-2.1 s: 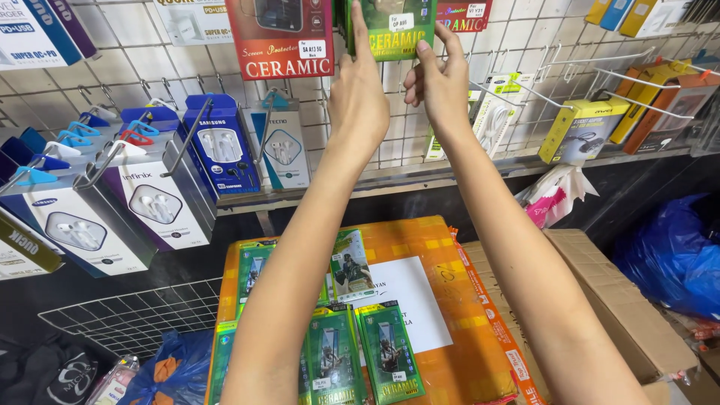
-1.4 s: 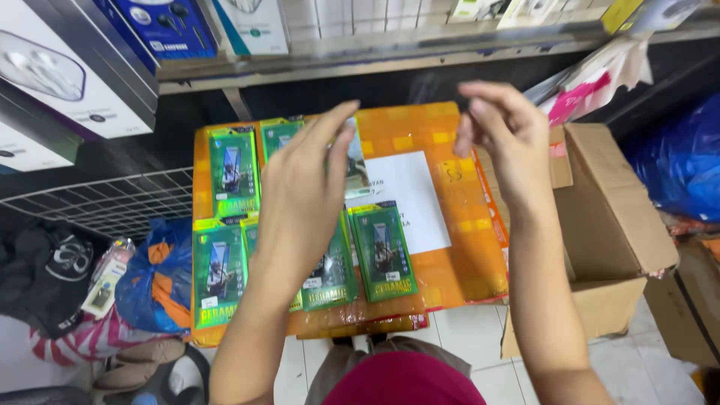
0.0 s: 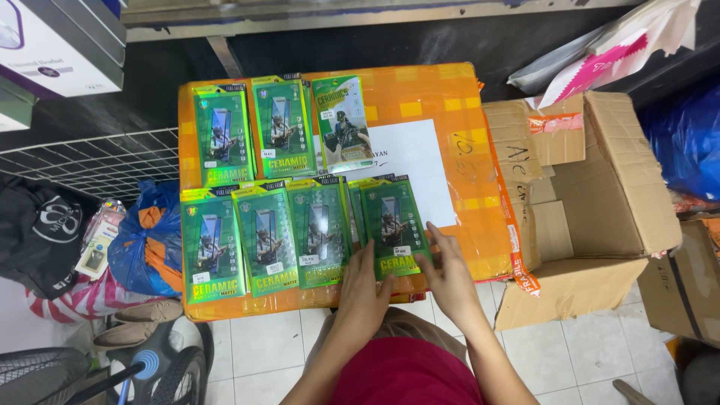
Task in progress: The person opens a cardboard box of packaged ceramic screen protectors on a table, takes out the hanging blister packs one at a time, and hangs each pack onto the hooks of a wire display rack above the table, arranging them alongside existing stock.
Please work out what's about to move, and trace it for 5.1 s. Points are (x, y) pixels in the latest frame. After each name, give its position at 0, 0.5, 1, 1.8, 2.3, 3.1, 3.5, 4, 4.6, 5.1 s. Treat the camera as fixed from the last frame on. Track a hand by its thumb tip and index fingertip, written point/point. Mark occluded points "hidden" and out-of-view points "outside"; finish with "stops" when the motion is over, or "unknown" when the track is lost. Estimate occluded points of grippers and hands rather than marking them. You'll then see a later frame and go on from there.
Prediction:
green ceramic screen protector pack: (394, 225) (455, 146) hidden hidden hidden hidden hidden hidden hidden hidden
green ceramic screen protector pack: hidden (399, 283) (399, 283) (399, 283) (399, 283) (399, 283) (378, 220) (383, 227) (391, 230) (395, 232)
left hand: (389, 274)/(364, 238) (415, 251)/(391, 190) unknown
right hand: (417, 258)/(430, 224) (471, 228)/(506, 172) outside unknown

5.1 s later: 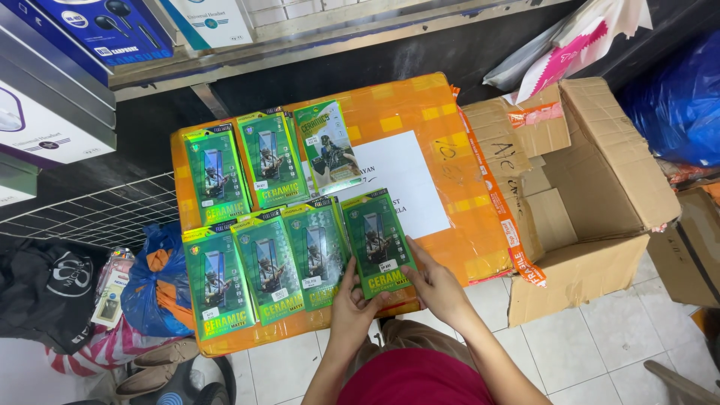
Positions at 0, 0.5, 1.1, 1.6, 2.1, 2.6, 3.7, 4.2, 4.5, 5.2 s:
green ceramic screen protector pack: (377, 243) (375, 231) (444, 141) outside outside outside outside outside outside outside
left hand: (387, 295)/(353, 258) (388, 298)/(348, 254) (401, 258)/(362, 210) unknown
right hand: (405, 271)/(409, 236) (407, 271)/(410, 235) (465, 237)/(501, 179) outside unknown

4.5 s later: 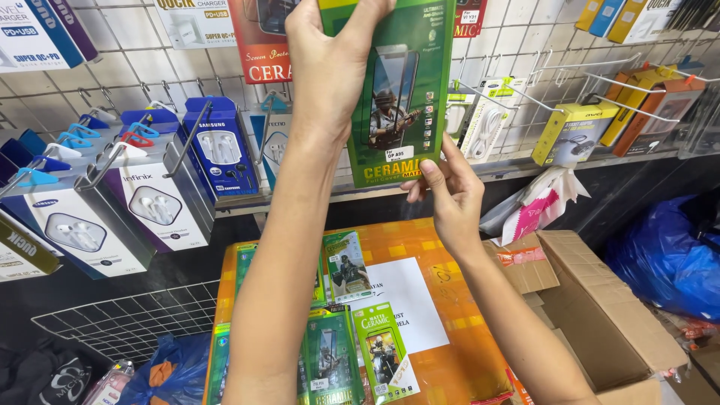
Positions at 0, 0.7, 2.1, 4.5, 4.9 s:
green ceramic screen protector pack: (396, 90) (419, 105) (423, 146) hidden hidden
left hand: outside (397, 9)/(407, 21) (360, 42)/(454, 41) (398, 221)/(391, 189) (377, 349)/(353, 320)
right hand: (427, 163)/(435, 126) (441, 181)/(439, 150) (475, 129)/(509, 79) unknown

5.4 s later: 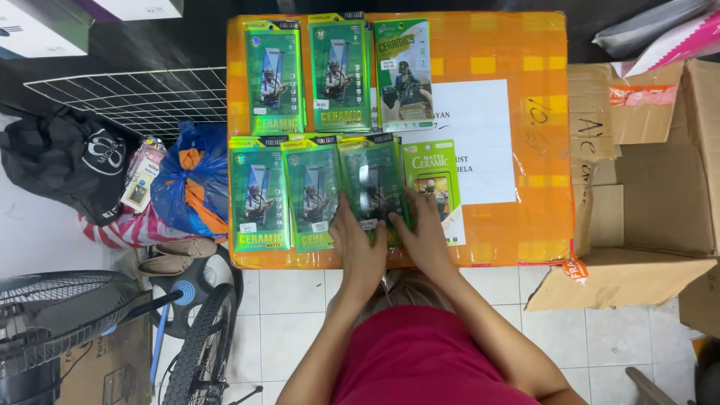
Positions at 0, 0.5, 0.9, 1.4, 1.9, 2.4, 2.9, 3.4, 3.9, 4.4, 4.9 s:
green ceramic screen protector pack: (372, 186) (449, 153) hidden hidden hidden hidden hidden hidden hidden hidden hidden
green ceramic screen protector pack: hidden (393, 253) (393, 253) (393, 253) (393, 253) (393, 253) (393, 253) (393, 253) (368, 192) (377, 197) (383, 208)
left hand: (380, 225)/(340, 195) (411, 189)/(398, 150) unknown
right hand: (394, 215)/(406, 187) (477, 190)/(492, 167) outside unknown

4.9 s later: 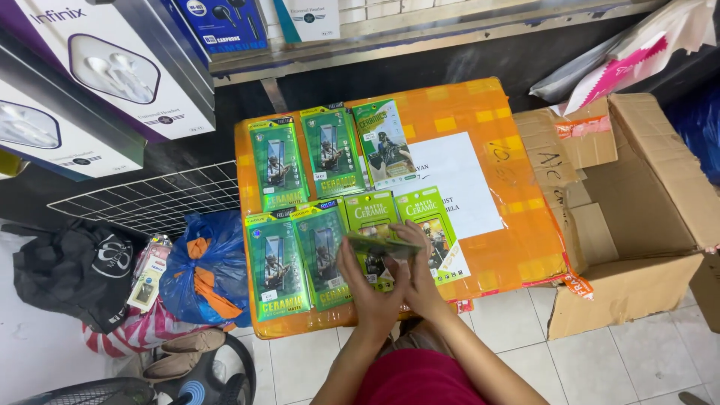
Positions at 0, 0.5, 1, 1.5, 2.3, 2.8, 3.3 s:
green ceramic screen protector pack: (382, 245) (372, 233) (383, 229) (399, 224) (472, 248) (527, 253) (567, 308)
left hand: (402, 265)/(343, 238) (403, 240)/(340, 219) (415, 238)/(354, 215) (429, 239)/(365, 202) (445, 210)/(448, 199) (475, 191)/(482, 189) (493, 265)/(494, 198)
right hand: (389, 261)/(399, 229) (406, 256)/(416, 218) (410, 239)/(413, 219) (422, 227)/(419, 219) (478, 194)/(471, 193) (509, 187)/(501, 187) (533, 195)/(499, 192)

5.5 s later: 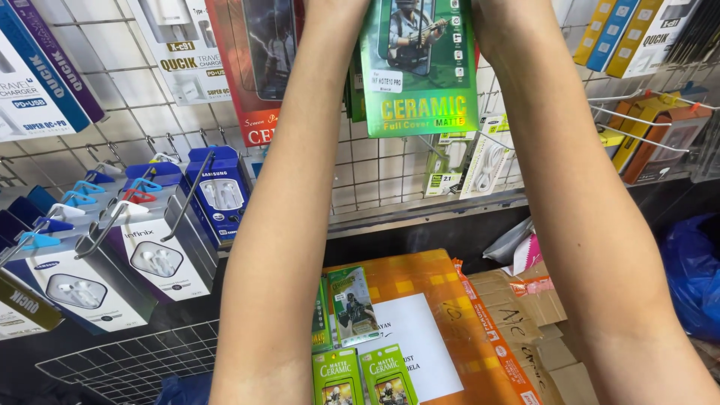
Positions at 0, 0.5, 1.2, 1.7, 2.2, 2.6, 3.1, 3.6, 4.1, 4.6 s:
green ceramic screen protector pack: (419, 39) (378, 70) hidden hidden hidden hidden (379, 101) hidden hidden hidden
green ceramic screen protector pack: outside outside outside outside (300, 402) (345, 330) (476, 122) (428, 55) (413, 72) (399, 128)
right hand: (536, 104)/(551, 98) (501, 73)/(531, 47) (397, 266)/(404, 244) outside/(328, 395) outside/(333, 394) (374, 382)/(387, 337) (496, 178)/(564, 117) (454, 84)/(475, 21) (443, 105)/(461, 42) (411, 170)/(427, 133)

